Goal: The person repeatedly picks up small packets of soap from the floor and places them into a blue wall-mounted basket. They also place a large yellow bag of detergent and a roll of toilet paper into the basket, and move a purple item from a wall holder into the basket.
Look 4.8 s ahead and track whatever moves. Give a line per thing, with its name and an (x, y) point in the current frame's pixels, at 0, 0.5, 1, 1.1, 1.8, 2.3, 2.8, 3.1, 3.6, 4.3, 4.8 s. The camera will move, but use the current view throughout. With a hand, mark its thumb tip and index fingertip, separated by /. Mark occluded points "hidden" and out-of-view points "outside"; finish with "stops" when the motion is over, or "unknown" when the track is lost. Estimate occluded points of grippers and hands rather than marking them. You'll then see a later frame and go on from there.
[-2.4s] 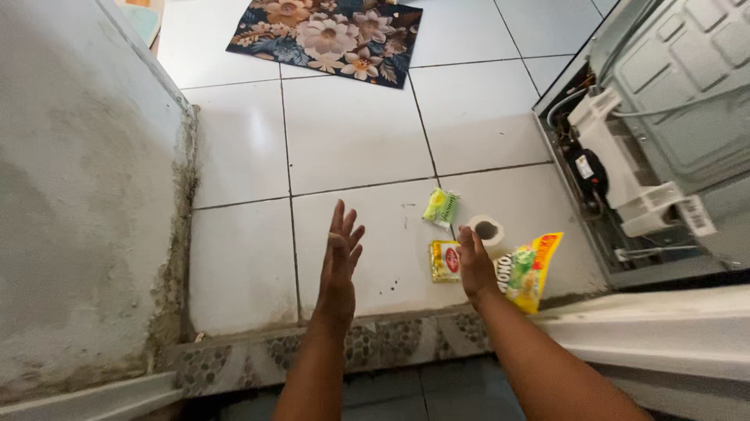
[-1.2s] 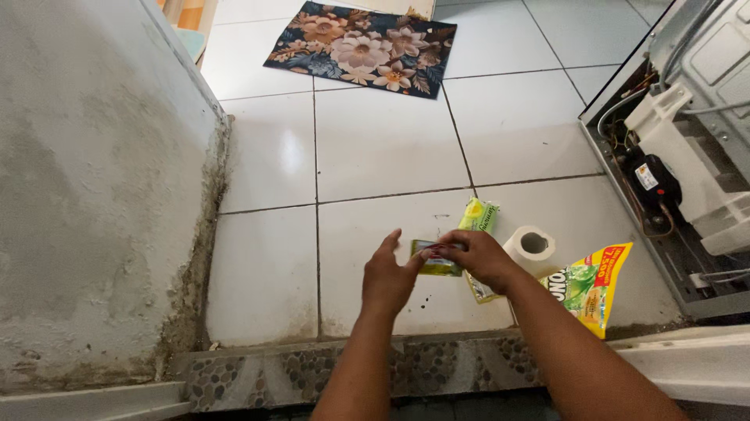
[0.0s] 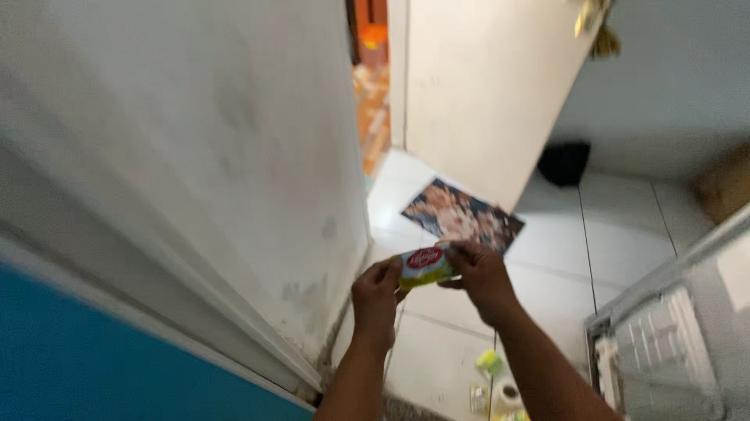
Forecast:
yellow Lifebuoy soap sachet: (424, 265) (241, 285) outside hidden hidden hidden hidden hidden hidden hidden hidden
left hand: (396, 263)/(403, 263) (195, 285)/(221, 274) outside unknown
right hand: (451, 253)/(441, 251) (285, 242)/(272, 237) outside outside unknown

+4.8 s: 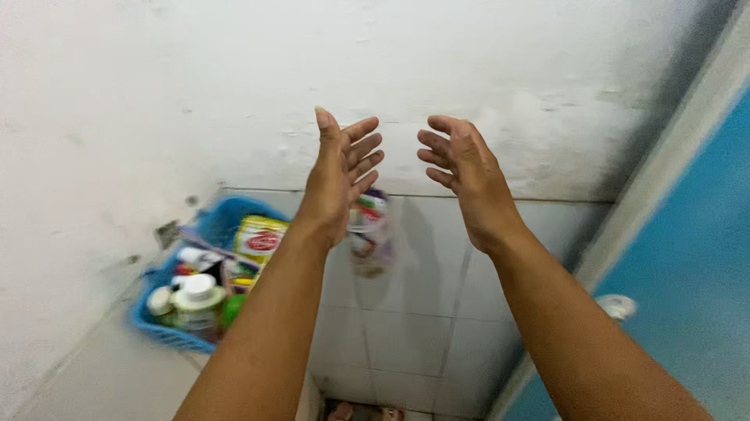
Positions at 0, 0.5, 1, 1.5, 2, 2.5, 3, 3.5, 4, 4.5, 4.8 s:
left hand: (317, 114)/(373, 120) (659, 162)/(680, 157) outside outside outside outside outside outside outside outside outside
right hand: (464, 125)/(433, 121) outside outside outside outside outside outside outside outside outside outside

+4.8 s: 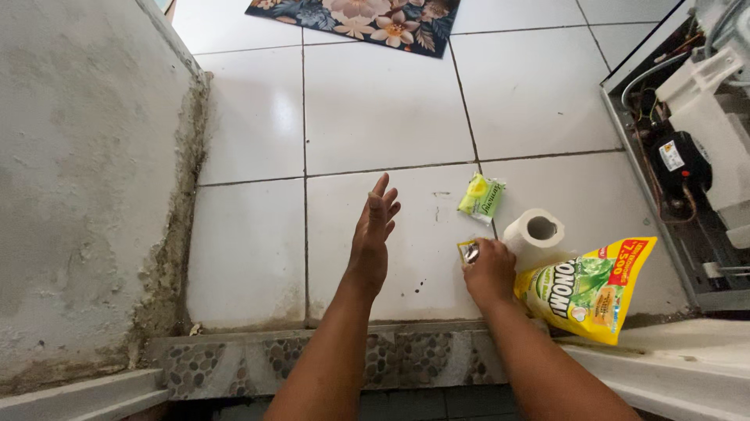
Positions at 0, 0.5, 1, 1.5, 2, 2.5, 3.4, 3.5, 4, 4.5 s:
yellow Lifebuoy soap sachet with silver back: (469, 253) (429, 222) (372, 31) hidden hidden hidden hidden hidden hidden hidden
left hand: (372, 200)/(384, 178) (415, 206)/(401, 182) (306, 81)/(312, 101) unknown
right hand: (465, 267)/(477, 239) (425, 215)/(449, 167) (493, 25)/(486, 48) unknown

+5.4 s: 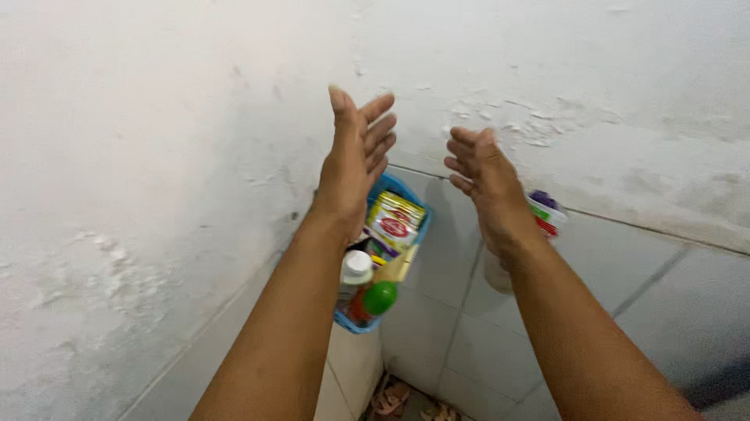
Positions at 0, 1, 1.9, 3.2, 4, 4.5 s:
left hand: (333, 97)/(388, 100) outside unknown

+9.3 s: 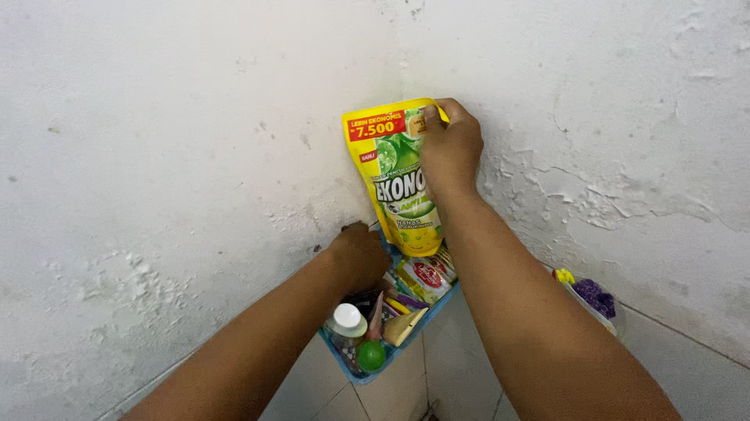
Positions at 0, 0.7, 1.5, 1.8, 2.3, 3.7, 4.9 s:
large yellow Ekonomi detergent pouch: (398, 178) (385, 202) (379, 227) (382, 230) (383, 229) (401, 243) (401, 243)
left hand: (385, 297)/(371, 272) (381, 309)/(392, 282) (344, 275)/(360, 275) (338, 284)/(344, 278) (361, 284)/(362, 274) (358, 232)/(365, 236) (286, 359)/(290, 348)
right hand: (429, 109)/(427, 113) (410, 138)/(401, 140) (398, 165)/(388, 167) (407, 169)/(399, 166) (409, 172)/(398, 169) (468, 241)/(449, 230) outside/(490, 375)

